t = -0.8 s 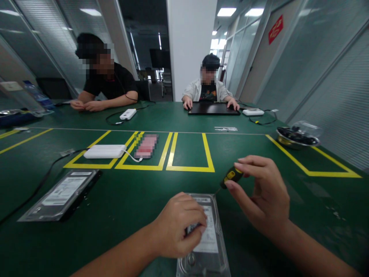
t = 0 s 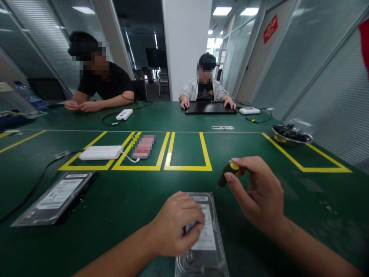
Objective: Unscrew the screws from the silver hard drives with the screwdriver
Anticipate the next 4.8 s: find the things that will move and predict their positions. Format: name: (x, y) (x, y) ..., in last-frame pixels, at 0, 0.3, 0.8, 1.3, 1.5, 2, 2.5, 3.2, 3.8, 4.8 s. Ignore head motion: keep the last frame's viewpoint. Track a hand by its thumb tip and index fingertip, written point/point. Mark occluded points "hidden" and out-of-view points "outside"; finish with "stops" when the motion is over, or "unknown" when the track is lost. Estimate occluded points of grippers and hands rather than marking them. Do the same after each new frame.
left hand: (200, 227)/(204, 229) (201, 227)/(205, 229) (205, 240)/(208, 234) (204, 233)/(209, 231) (202, 231)/(208, 230) stops

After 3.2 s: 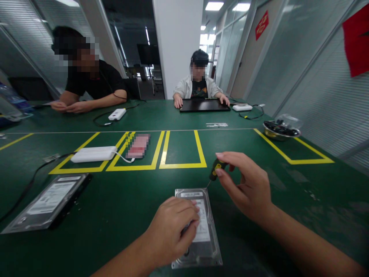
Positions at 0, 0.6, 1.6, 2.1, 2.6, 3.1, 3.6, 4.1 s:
left hand: (196, 223)/(201, 223) (196, 223)/(201, 223) (196, 223)/(201, 222) (196, 223)/(201, 224) (202, 204)/(201, 205) (206, 194)/(207, 188) stops

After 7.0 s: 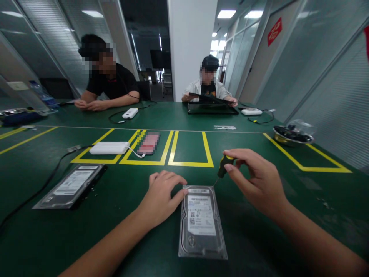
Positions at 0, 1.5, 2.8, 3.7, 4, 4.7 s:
black and yellow screwdriver: (223, 168) (236, 174) (232, 183) (233, 189) stops
silver hard drive: (201, 219) (202, 218) (201, 209) stops
left hand: (186, 189)/(187, 186) (209, 270)/(218, 230) (201, 250)/(218, 219) (193, 225)/(201, 204) (152, 188)/(156, 185) (103, 192)/(112, 185)
right hand: (229, 165)/(224, 156) (240, 180)/(232, 169) (234, 199)/(228, 196) (205, 246)/(201, 211) (201, 252)/(194, 216) (204, 257)/(195, 217)

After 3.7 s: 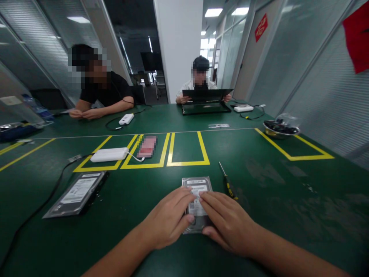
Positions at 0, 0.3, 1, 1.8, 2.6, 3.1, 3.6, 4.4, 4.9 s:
left hand: (192, 217)/(198, 199) (154, 188)/(157, 186) (108, 196)/(116, 189) (105, 198)/(107, 198) (98, 206)/(101, 201) (90, 211)/(94, 205) unknown
right hand: (204, 233)/(199, 204) (201, 240)/(194, 209) (204, 243)/(194, 211) (205, 242)/(194, 211) unknown

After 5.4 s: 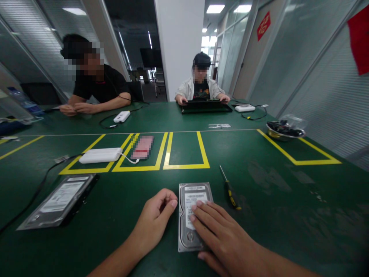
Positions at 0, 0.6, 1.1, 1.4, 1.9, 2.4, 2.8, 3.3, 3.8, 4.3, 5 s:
left hand: (177, 199)/(176, 206) (180, 203)/(179, 210) (181, 204)/(182, 211) (181, 204)/(181, 208) (179, 205)/(181, 209) (181, 209)/(185, 213) (181, 209)/(184, 214) (180, 210)/(180, 214) (179, 211)/(181, 215) stops
right hand: (205, 253)/(188, 220) (205, 254)/(189, 220) (204, 254)/(189, 221) (202, 255)/(189, 221) (204, 253)/(189, 221) (202, 255)/(189, 220) (203, 255)/(189, 221) (205, 253)/(189, 221) (220, 209)/(213, 203) (232, 196)/(228, 187) (232, 199)/(225, 190)

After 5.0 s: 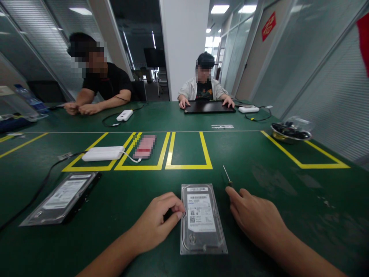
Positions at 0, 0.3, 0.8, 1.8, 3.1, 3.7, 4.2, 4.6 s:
black and yellow screwdriver: (231, 187) (229, 184) (229, 190) (243, 197) (196, 206) (195, 205) (210, 188) (218, 180)
right hand: (235, 201)/(228, 192) (234, 200)/(226, 192) (227, 212)/(223, 197) (250, 200)/(276, 171) (202, 205)/(202, 189) (202, 205)/(202, 189) (215, 190)/(219, 172) (222, 180)/(232, 162)

